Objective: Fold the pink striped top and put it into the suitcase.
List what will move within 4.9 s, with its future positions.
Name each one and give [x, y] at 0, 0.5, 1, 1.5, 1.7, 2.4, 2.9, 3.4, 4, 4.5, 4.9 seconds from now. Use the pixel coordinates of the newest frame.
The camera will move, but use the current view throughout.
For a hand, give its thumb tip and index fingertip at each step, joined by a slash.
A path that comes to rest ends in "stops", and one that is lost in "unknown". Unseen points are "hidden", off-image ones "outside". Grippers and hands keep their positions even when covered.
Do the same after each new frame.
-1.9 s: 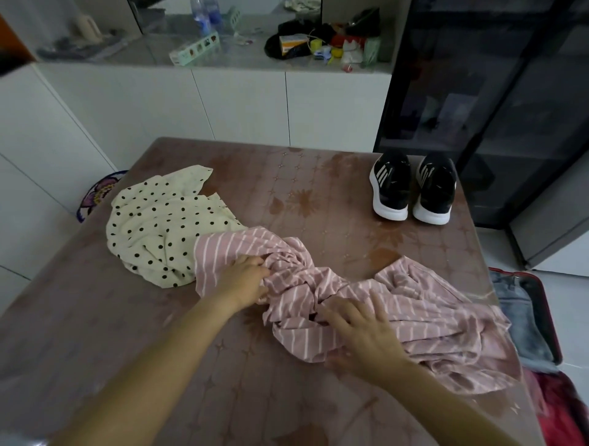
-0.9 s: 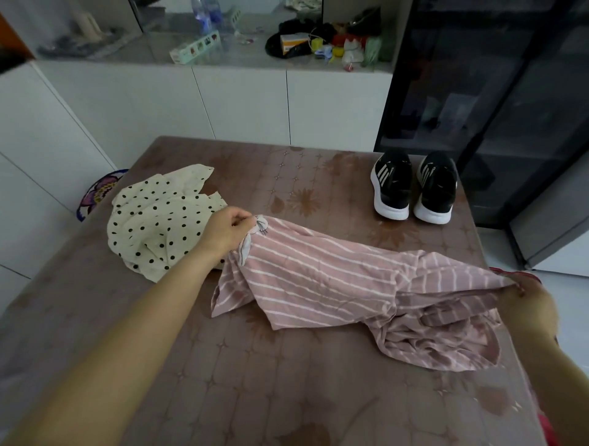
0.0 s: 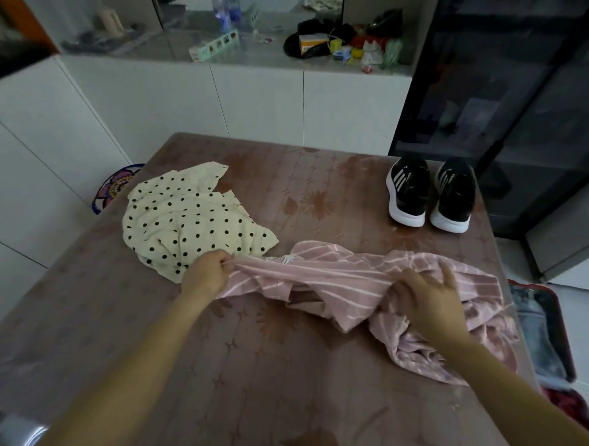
pink striped top with bunny print: [368, 294] [377, 303] [380, 297] [398, 300] [399, 292] [403, 292] [404, 301] [401, 275] [377, 267] [322, 329] [323, 329]
left hand: [232, 262]/[232, 264] [249, 242]/[245, 235] [287, 294]/[284, 288] [275, 237]/[279, 236] [273, 217]/[276, 224] [294, 213]/[310, 211] [297, 249]/[279, 234] [278, 174]/[271, 157] [230, 207]/[244, 206] [167, 262]/[184, 259] [194, 288]/[198, 263]
right hand: [402, 281]/[400, 282] [441, 268]/[446, 266] [411, 322]/[408, 300] [453, 264]/[449, 248] [458, 252]/[461, 247] [492, 247]/[461, 244] [465, 278]/[508, 269] [510, 204]/[508, 215] [340, 293]/[381, 311] [163, 410]/[166, 407] [263, 381]/[252, 355]

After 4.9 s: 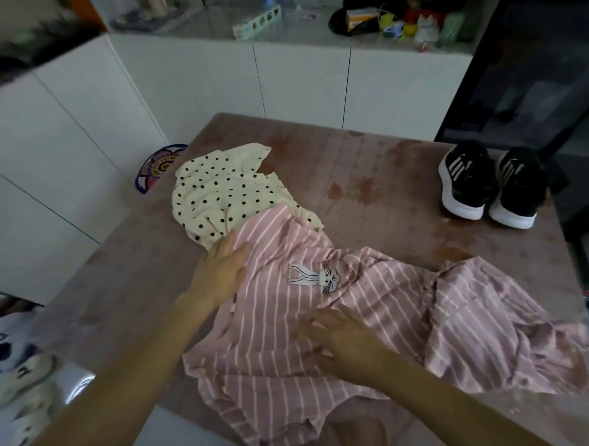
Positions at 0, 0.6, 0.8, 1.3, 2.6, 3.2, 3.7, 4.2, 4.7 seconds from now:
pink striped top with bunny print: [373, 317] [362, 313] [375, 319] [390, 343] [389, 330] [386, 333] [381, 333] [387, 322] [409, 307]
left hand: [242, 266]/[245, 243] [466, 344]/[441, 300] [482, 335]/[474, 317] [460, 296]/[456, 297] [427, 255]/[420, 258] [393, 313]/[387, 308] [393, 262]/[395, 256] [463, 255]/[458, 259] [447, 221]/[448, 221]
right hand: [315, 362]/[301, 337] [512, 357]/[510, 352] [526, 400]/[538, 404] [469, 344]/[485, 349] [477, 303]/[492, 319] [561, 368]/[562, 363] [495, 294]/[491, 288] [509, 289]/[526, 290] outside

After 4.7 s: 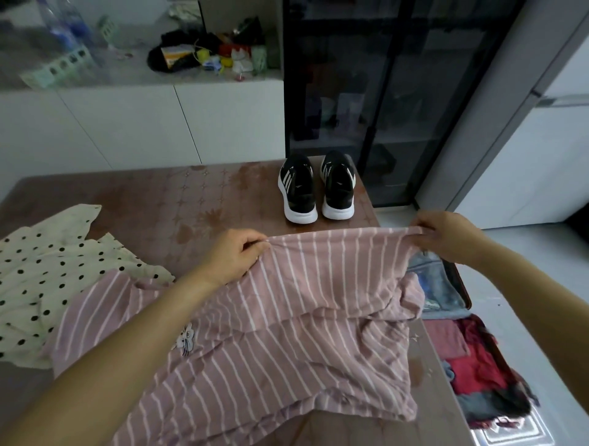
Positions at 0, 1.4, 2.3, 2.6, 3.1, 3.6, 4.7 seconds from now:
pink striped top with bunny print: [258, 336] [299, 328] [270, 338] [260, 323] [262, 315] [247, 322] [240, 337]
left hand: [267, 241]/[270, 240] [231, 252]/[223, 259] [152, 298]/[160, 286] [82, 277]/[89, 276] [127, 281]/[119, 262] outside [252, 436]/[248, 426]
right hand: [407, 235]/[414, 235] [541, 167]/[504, 163] [377, 231]/[378, 229] [380, 229]/[384, 229] [379, 246]/[387, 229] [418, 370]/[429, 354] [424, 333]/[426, 318]

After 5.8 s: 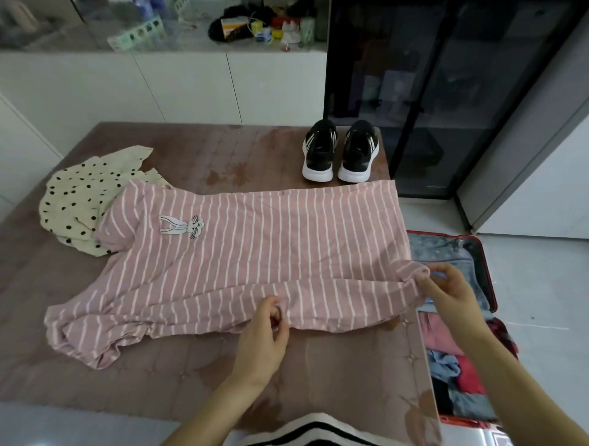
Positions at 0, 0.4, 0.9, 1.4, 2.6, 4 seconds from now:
pink striped top with bunny print: [247, 262] [245, 271] [252, 274] [258, 284] [244, 282] [241, 281]
left hand: [287, 319]/[284, 299] [277, 346]/[274, 321] [276, 343]/[280, 323] [254, 362]/[257, 355] [167, 367]/[169, 352] [239, 394]/[234, 381]
right hand: [418, 275]/[419, 272] [433, 295]/[428, 302] [427, 341]/[438, 302] [440, 354]/[449, 355] [279, 354]/[277, 337] [294, 330]/[286, 321]

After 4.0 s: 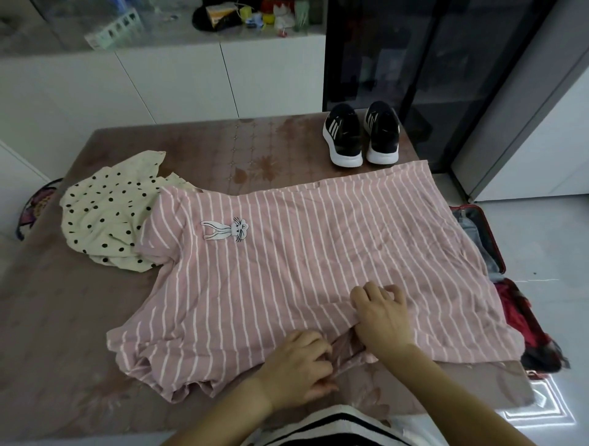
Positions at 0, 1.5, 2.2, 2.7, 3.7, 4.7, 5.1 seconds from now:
pink striped top with bunny print: [308, 276] [307, 272] [307, 274] [308, 275] [313, 273] [321, 270] [301, 283]
left hand: [337, 385]/[326, 374] [293, 365]/[298, 348] [250, 373]/[263, 367] [318, 366]/[319, 343] [372, 365]/[368, 339] [499, 289]/[504, 272] unknown
right hand: [375, 316]/[364, 308] [337, 372]/[331, 350] [328, 383]/[331, 346] [411, 355]/[404, 336] [504, 327]/[519, 337] [443, 196]/[437, 200] [413, 166]/[416, 166]

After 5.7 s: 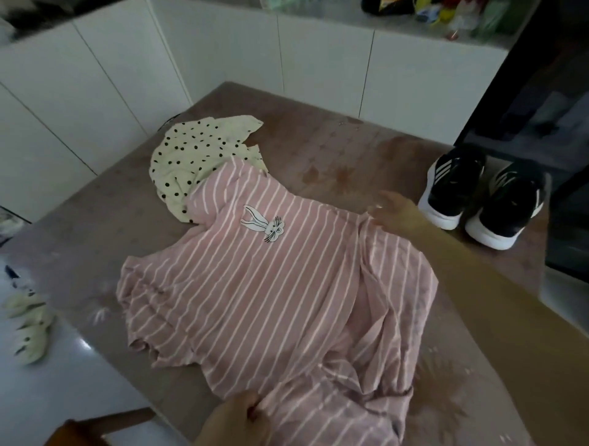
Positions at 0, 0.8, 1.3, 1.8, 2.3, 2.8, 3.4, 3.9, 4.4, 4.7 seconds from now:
pink striped top with bunny print: [281, 294] [284, 294] [282, 295] [282, 298] [284, 294] [283, 296] [282, 300] [303, 312] [290, 310] [276, 304]
left hand: [271, 402]/[271, 389] [267, 353]/[260, 355] [308, 364]/[299, 357] [267, 375]/[262, 366] [270, 407]/[259, 396] [251, 411]/[241, 410] outside outside outside [217, 412]/[211, 409]
right hand: [370, 209]/[375, 195] [339, 253]/[335, 248] [354, 316]/[357, 312] [366, 264]/[362, 238] [386, 216]/[380, 199] [387, 203]/[395, 199] [434, 293]/[413, 251] unknown

